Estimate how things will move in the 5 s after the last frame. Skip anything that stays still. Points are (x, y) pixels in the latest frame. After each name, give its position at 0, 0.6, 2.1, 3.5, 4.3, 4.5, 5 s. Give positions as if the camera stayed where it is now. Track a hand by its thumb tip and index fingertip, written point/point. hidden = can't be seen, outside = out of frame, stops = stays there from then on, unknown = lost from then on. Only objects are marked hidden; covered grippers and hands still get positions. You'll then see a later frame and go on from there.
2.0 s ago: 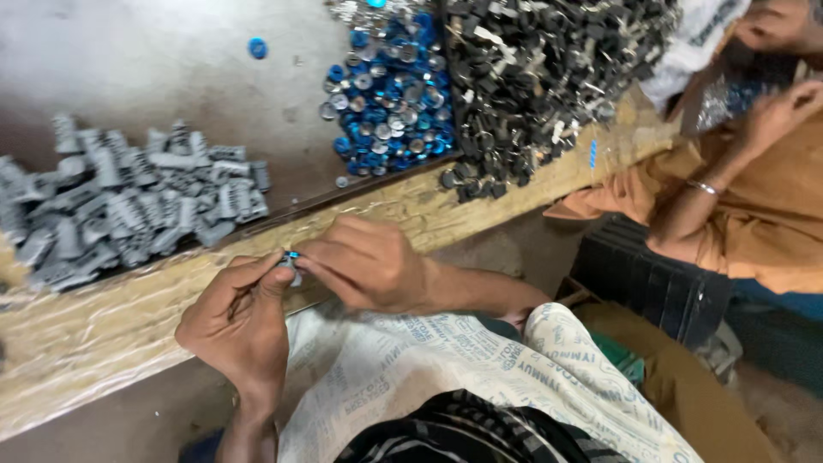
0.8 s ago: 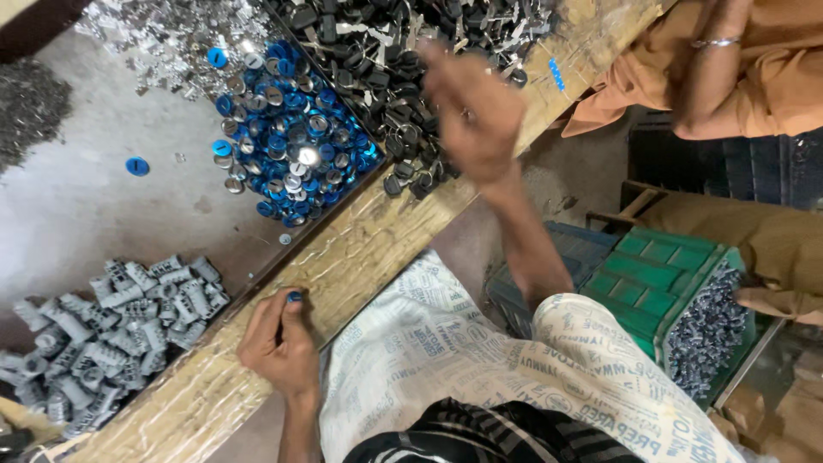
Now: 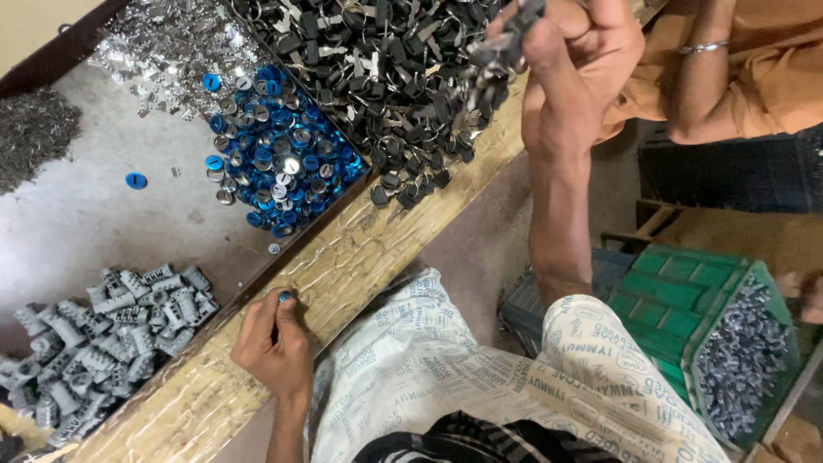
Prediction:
grey lock cylinder with blue cap: (285, 298) (232, 319) (291, 292) (265, 311) stops
bunch of black-headed keys: (499, 54) (328, 252) (292, 289) stops
left hand: (283, 299)/(282, 290) (226, 318)/(237, 316) (324, 284)/(320, 263) (261, 317)/(256, 313) (233, 319)/(234, 312) (228, 324)/(234, 319) (232, 331)/(243, 323)
right hand: (535, 40)/(523, 5) (308, 272)/(302, 252) (336, 245)/(321, 223) unknown

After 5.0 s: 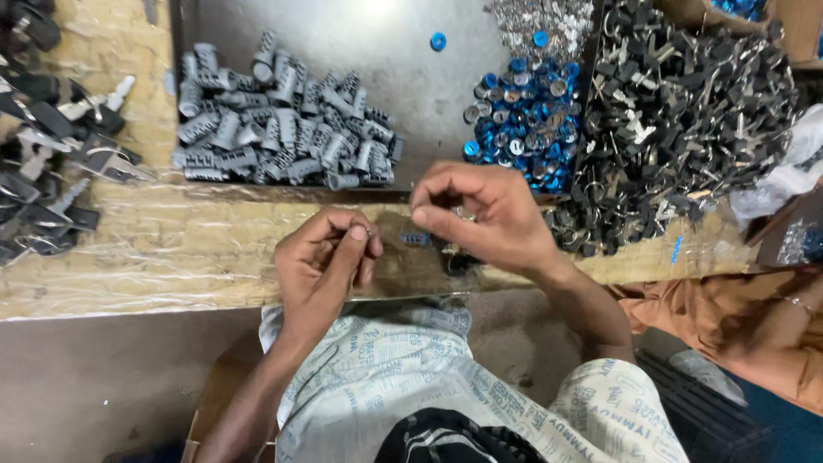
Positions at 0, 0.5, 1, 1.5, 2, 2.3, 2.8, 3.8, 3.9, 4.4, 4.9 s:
left hand: (358, 231)/(371, 233) (421, 283)/(421, 282) (406, 268)/(403, 263) (365, 230)/(365, 235) (359, 234)/(361, 240) (389, 257)/(398, 260) (405, 276)/(411, 271) (399, 268)/(402, 264) (401, 272)/(403, 267) (399, 281)/(404, 276) (390, 275)/(401, 270)
right hand: (414, 215)/(411, 206) (439, 284)/(432, 282) (422, 259)/(425, 251) unknown

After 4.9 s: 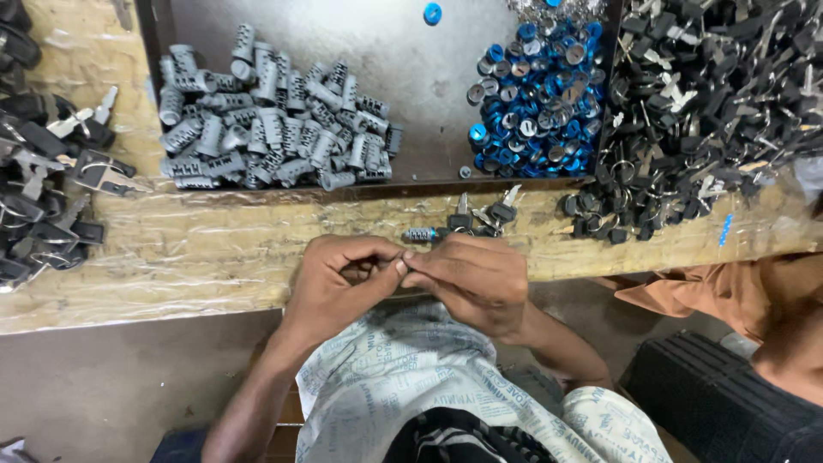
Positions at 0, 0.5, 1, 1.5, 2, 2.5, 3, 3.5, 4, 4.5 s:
grey lock cylinder: hidden (426, 124) (442, 267) (448, 282) (440, 284) (423, 264) (385, 239) (389, 241) (422, 311) (425, 321)
blue lock cap: (432, 14) (432, 14) (432, 14) (432, 14) (432, 14) (432, 14) (432, 14) (433, 63) (435, 303) (410, 284)
left hand: (398, 270)/(410, 263) (391, 245)/(395, 244) (412, 263)/(424, 277) (432, 278)/(432, 285) (428, 284)/(425, 289) (430, 264)/(418, 246) (377, 236)/(378, 225) (382, 237)/(382, 227) (412, 310)/(413, 298) (428, 330)/(436, 318)
right hand: (418, 267)/(416, 250) (417, 136)/(424, 105) (444, 263)/(445, 244) (447, 290)/(452, 263) (437, 294)/(444, 266) (433, 269)/(434, 242) (466, 62)/(466, 37) (440, 84)/(449, 75) (438, 315)/(444, 297) (425, 335)/(443, 320)

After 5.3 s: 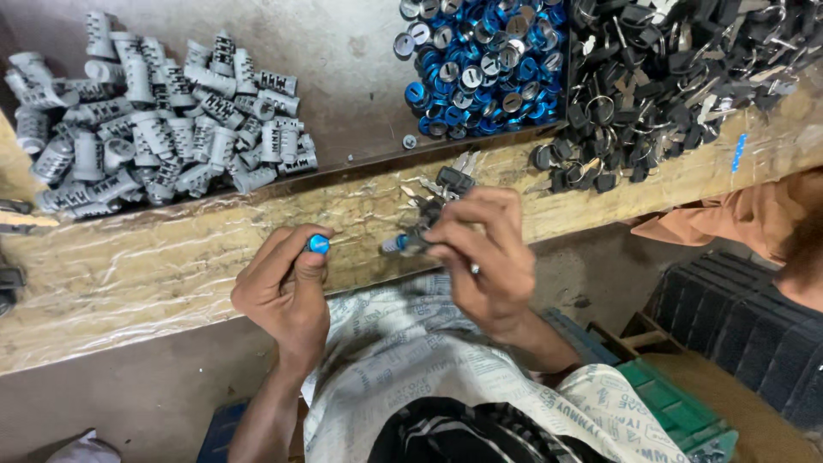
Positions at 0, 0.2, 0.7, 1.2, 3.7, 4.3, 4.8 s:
grey lock cylinder with blue cap: (395, 243) (430, 274) hidden hidden (401, 235) stops
bunch of black-headed keys: (437, 206) (449, 232) (451, 220) (433, 211) (419, 193) stops
grey lock cylinder: (318, 248) (331, 256) (364, 280) (361, 262) (356, 217) stops
blue lock cap: (318, 243) (333, 250) (367, 274) (366, 259) (371, 211) stops
left hand: (320, 240)/(322, 231) (327, 256)/(346, 234) (372, 270)/(367, 255) (352, 256)/(367, 241) (338, 205)/(334, 203) (338, 211)/(336, 208) (330, 216)/(332, 215)
right hand: (430, 245)/(435, 229) (535, 241)/(502, 232) (418, 271)/(402, 264) (411, 265)/(393, 255) outside outside unknown

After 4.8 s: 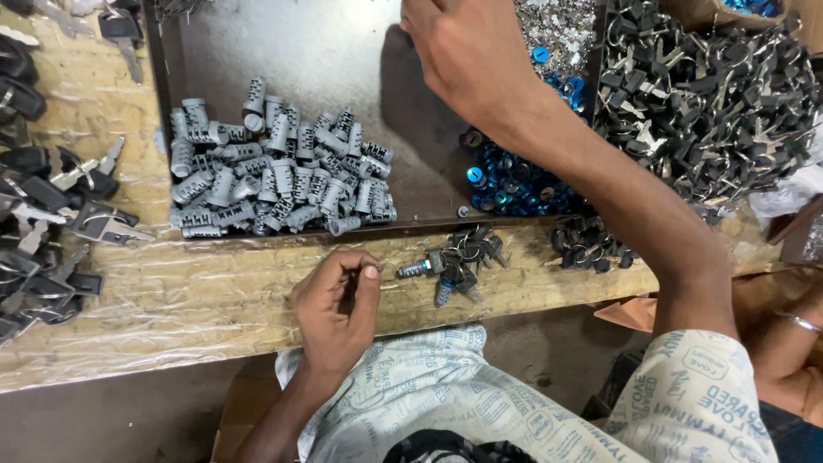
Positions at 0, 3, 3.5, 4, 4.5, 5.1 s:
left hand: (371, 267)/(373, 267) (326, 273)/(337, 280) (381, 295)/(396, 295) (390, 306)/(404, 306) (405, 306)/(413, 299) (377, 272)/(382, 270)

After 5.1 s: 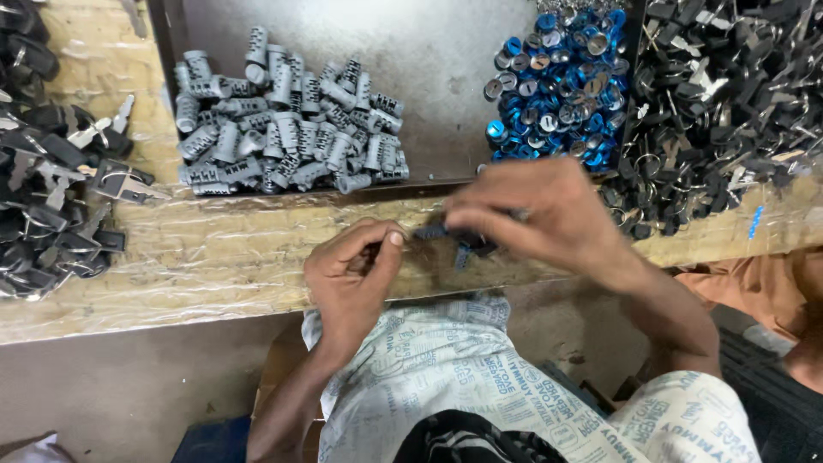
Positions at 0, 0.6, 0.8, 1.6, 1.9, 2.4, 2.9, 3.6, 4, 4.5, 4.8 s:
grey lock cylinder: hidden hidden (448, 256) (453, 272) (454, 277) (443, 285) (390, 233) (400, 239) (392, 235) (451, 324) hidden
blue lock cap: hidden hidden hidden hidden hidden hidden hidden (469, 17) (453, 29) (456, 319) hidden
left hand: (396, 236)/(400, 234) (394, 221)/(398, 222) (409, 252)/(425, 262) (436, 275)/(428, 278) (445, 273)/(432, 277) (452, 303)/(435, 284) (388, 235)/(383, 227) (404, 238)/(397, 228) (392, 233)/(389, 227) (453, 314)/(444, 308) (458, 314)/(462, 303)
right hand: (449, 221)/(447, 212) (458, 117)/(434, 73) (454, 254)/(458, 229) (453, 283)/(460, 258) (456, 285)/(467, 264) (440, 292)/(454, 273) (528, 110)/(554, 73) (510, 1)/outside (486, 52)/(478, 31) (466, 325)/(464, 304) (445, 325)/(463, 306)

